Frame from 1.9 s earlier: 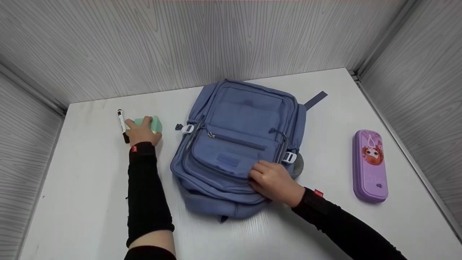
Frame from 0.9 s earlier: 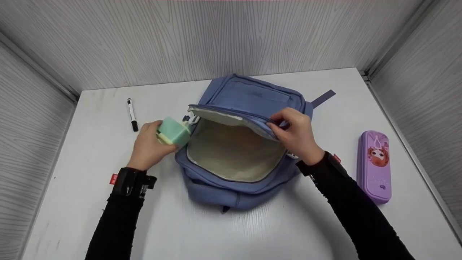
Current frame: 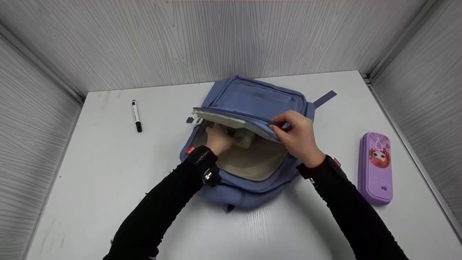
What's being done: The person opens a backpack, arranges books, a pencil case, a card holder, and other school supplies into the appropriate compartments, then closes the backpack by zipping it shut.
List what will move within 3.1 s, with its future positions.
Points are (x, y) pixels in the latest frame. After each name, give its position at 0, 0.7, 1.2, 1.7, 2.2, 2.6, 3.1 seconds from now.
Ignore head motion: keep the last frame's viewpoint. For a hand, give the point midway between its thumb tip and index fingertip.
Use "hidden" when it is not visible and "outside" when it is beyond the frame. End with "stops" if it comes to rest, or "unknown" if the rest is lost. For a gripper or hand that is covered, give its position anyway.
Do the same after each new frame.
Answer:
purple cartoon pencil case: (376, 168) (376, 168) (376, 168) (376, 168) (376, 167) (372, 166) (337, 183)
left hand: (230, 129) (215, 139) (210, 149) (209, 153) (209, 155) (203, 152) (206, 115)
right hand: (269, 121) (263, 142) (263, 162) (345, 153) (368, 173) (370, 172) (345, 191)

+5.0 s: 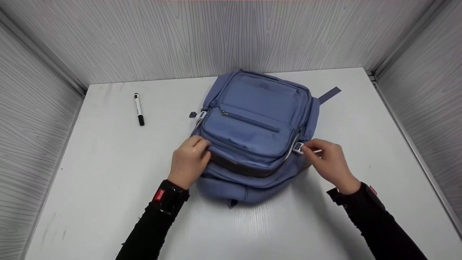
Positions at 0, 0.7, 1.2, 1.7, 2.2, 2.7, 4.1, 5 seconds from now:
blue backpack: (253, 137) (252, 136) (252, 136) (252, 136) (252, 136) (252, 133) (250, 128) (250, 129)
left hand: (206, 143) (214, 159) (220, 163) (217, 160) (217, 158) (205, 147) (261, 177) (226, 170)
right hand: (298, 145) (301, 122) (304, 127) (302, 138) (292, 158) (282, 167) (264, 157) (261, 157)

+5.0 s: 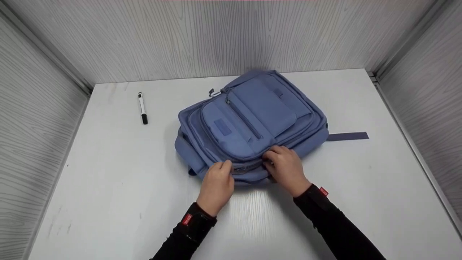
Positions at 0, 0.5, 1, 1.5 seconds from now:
left hand: (227, 169) (195, 155) (177, 131) (178, 141)
right hand: (261, 157) (261, 156) (263, 154) (273, 153)

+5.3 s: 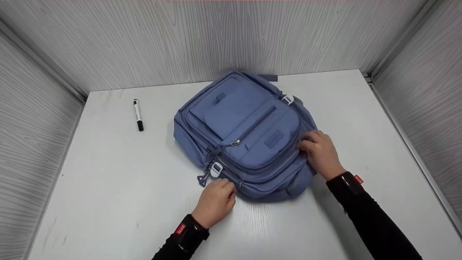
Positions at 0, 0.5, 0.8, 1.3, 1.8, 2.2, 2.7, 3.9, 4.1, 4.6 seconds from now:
left hand: (229, 190) (218, 174) (197, 154) (190, 143) (195, 146) (207, 145) (209, 155) (256, 182) (255, 183) (231, 179)
right hand: (297, 142) (266, 177) (268, 178) (268, 178) (268, 177) (268, 176) (267, 177) (284, 155) (299, 132) (294, 150)

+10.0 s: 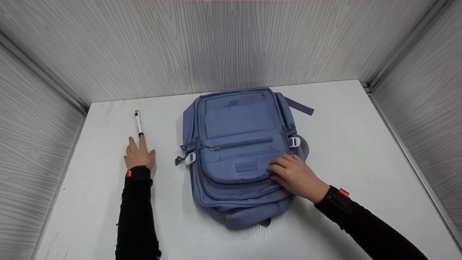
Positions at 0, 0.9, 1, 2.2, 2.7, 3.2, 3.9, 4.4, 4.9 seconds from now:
white marker with black cap: (139, 126) (136, 132) (140, 135) (178, 166) (235, 149) hidden hidden hidden hidden
left hand: (145, 140) (139, 142) (135, 142) (161, 176) (224, 156) (224, 147) (219, 176) stops
right hand: (267, 170) (267, 171) (267, 171) (270, 120) (268, 124) (270, 138) (269, 173) (287, 131) (283, 130)

